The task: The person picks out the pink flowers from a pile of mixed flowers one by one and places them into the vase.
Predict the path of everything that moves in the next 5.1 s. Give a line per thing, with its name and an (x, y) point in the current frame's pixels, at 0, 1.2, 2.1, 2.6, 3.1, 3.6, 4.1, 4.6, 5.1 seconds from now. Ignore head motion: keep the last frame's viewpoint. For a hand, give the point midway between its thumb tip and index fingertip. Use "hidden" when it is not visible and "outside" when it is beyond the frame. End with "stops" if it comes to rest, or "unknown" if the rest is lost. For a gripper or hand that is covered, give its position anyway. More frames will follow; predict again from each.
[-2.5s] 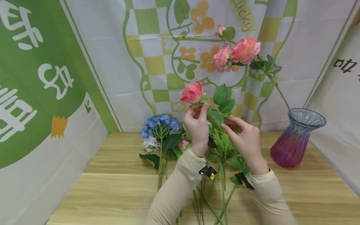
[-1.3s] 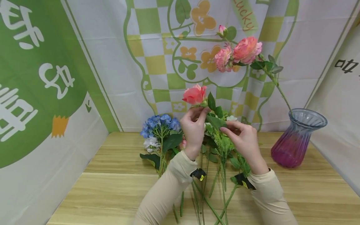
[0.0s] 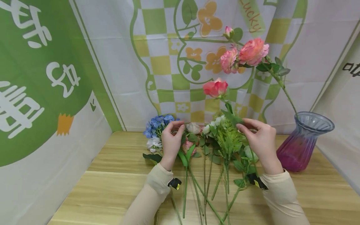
coral-red rose with leafy stem: (232, 117) (267, 99) (292, 85) (313, 72) (325, 60) (331, 49) (338, 41) (339, 34) (318, 51)
left hand: (179, 123) (162, 133) (151, 133) (149, 134) (142, 135) (138, 139) (135, 140) stops
right hand: (233, 122) (263, 107) (288, 91) (307, 77) (316, 65) (319, 55) (327, 45) (328, 39) (312, 55)

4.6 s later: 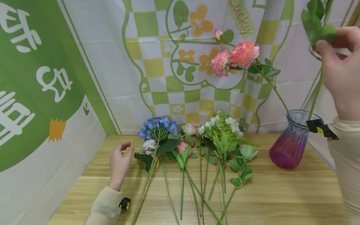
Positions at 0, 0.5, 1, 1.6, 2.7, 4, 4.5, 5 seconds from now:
coral-red rose with leafy stem: (323, 33) (305, 50) (293, 70) (287, 80) (282, 92) (280, 98) (281, 100) (287, 101)
left hand: (128, 144) (128, 143) (129, 144) (130, 144) (127, 147) (119, 150) stops
right hand: (314, 38) (300, 53) (290, 72) (285, 82) (280, 95) (279, 102) (278, 104) (286, 105)

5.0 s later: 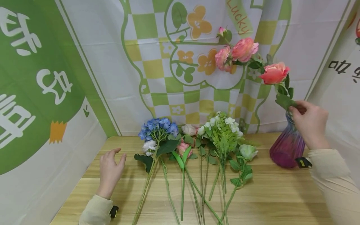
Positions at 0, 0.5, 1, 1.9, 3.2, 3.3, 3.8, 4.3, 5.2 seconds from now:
coral-red rose with leafy stem: (286, 101) (297, 98) (292, 96) (287, 99) stops
left hand: (120, 151) (120, 151) (120, 151) (120, 151) (148, 140) (150, 139) (166, 135) (180, 133) (196, 137)
right hand: (284, 105) (293, 103) (290, 102) (285, 102) (257, 115) (254, 117) (241, 123) (234, 128) (228, 131)

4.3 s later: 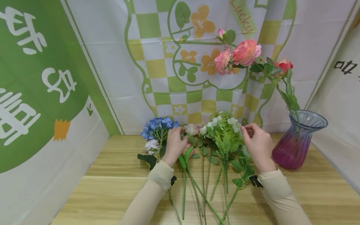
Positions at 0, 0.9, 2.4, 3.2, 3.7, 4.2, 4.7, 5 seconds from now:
light pink rose with leafy stem: (210, 157) (210, 156) (200, 156) (201, 147) (203, 138) (205, 127) (203, 118) (203, 113)
left hand: (182, 132) (198, 137) (195, 131) (194, 121) (196, 112) (197, 100) (189, 88) (183, 82)
right hand: (237, 128) (231, 131) (231, 130) (233, 127) (231, 124) (231, 121) (230, 119) (228, 119)

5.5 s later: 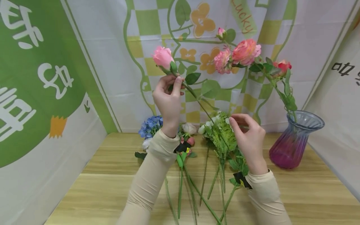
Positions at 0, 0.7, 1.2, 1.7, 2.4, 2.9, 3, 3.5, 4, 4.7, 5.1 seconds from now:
light pink rose with leafy stem: (205, 111) (213, 114) (216, 118) (215, 120) (214, 122) (217, 121) (218, 120) (231, 110) (244, 99) (264, 81) (263, 74)
left hand: (175, 77) (191, 95) (198, 101) (199, 103) (197, 108) (189, 116) (186, 118) (176, 127) (169, 132) (155, 133) (152, 132)
right hand: (225, 117) (220, 119) (217, 122) (216, 124) (214, 127) (218, 126) (219, 125) (231, 115) (242, 106) (259, 88) (259, 82)

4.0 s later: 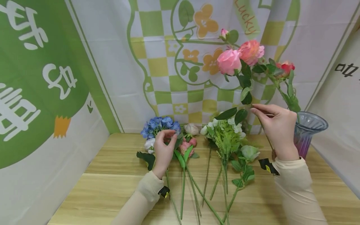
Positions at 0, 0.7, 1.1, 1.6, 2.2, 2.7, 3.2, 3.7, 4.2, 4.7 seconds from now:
light pink rose with leafy stem: (247, 100) (268, 81) (267, 75) (278, 64) (301, 51) (318, 44) (321, 24) (318, 34) (308, 50) (306, 61)
left hand: (171, 133) (157, 134) (154, 133) stops
right hand: (245, 107) (263, 89) (263, 83) (276, 68) (295, 58) (310, 50) (314, 29) (309, 38) (300, 55) (300, 65)

